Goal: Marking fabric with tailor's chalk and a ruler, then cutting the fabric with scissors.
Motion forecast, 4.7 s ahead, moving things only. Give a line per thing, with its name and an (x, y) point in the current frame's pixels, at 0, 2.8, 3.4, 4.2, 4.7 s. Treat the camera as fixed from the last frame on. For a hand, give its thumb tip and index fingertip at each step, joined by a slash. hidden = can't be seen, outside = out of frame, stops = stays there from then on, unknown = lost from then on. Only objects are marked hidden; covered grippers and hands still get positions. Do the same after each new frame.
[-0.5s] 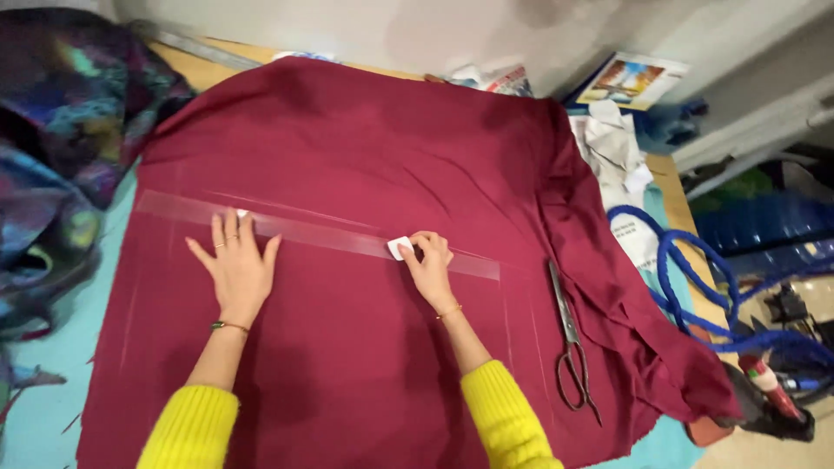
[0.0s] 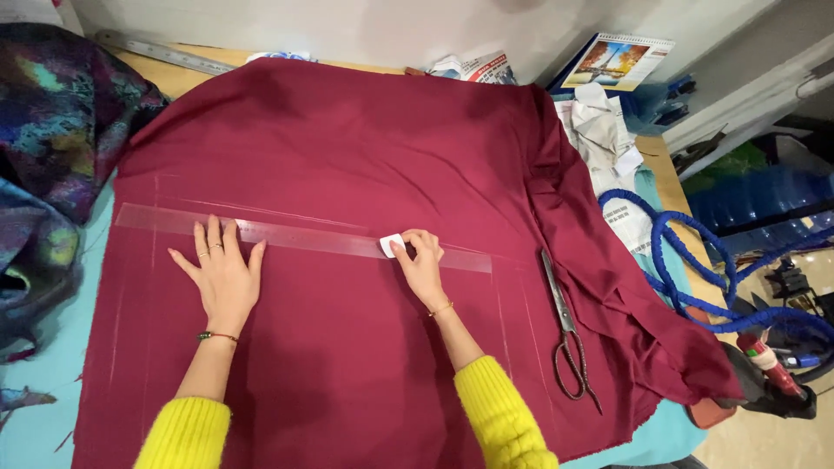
clear plastic ruler: (305, 238) (400, 367) (400, 367) (374, 324) (307, 365)
white tailor's chalk: (392, 245) (454, 378) stops
large metal scissors: (567, 328) (562, 320) (610, 412) outside outside
left hand: (263, 243)/(231, 223) outside (439, 465)/(439, 430) (483, 356)/(474, 345) (414, 416)/(407, 399)
right hand: (390, 244)/(395, 247) (559, 362)/(576, 348) (604, 456)/(614, 434) outside outside

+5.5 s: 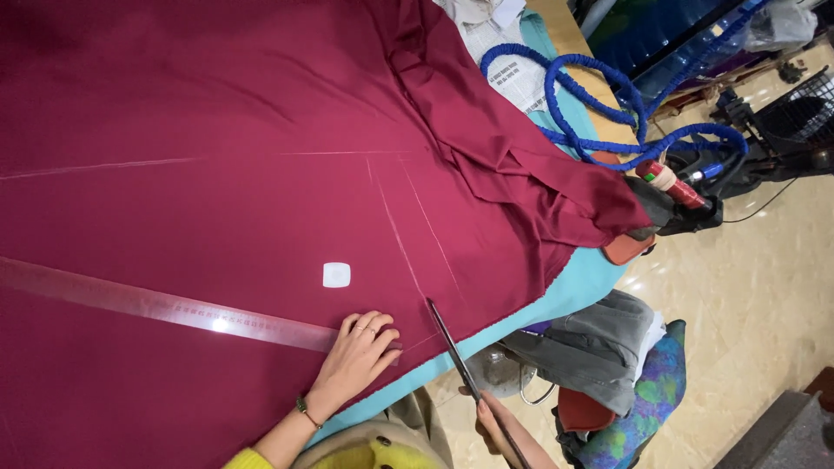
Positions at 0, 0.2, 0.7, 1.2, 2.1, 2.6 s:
large metal scissors: (468, 377) (458, 360) (441, 329) (422, 296) (394, 243) (386, 225)
right hand: (474, 392)/(456, 392) (465, 376)/(449, 374) (444, 338)/(433, 356) (422, 302)/(413, 324) (394, 243)/(392, 275) (382, 223)/(386, 255)

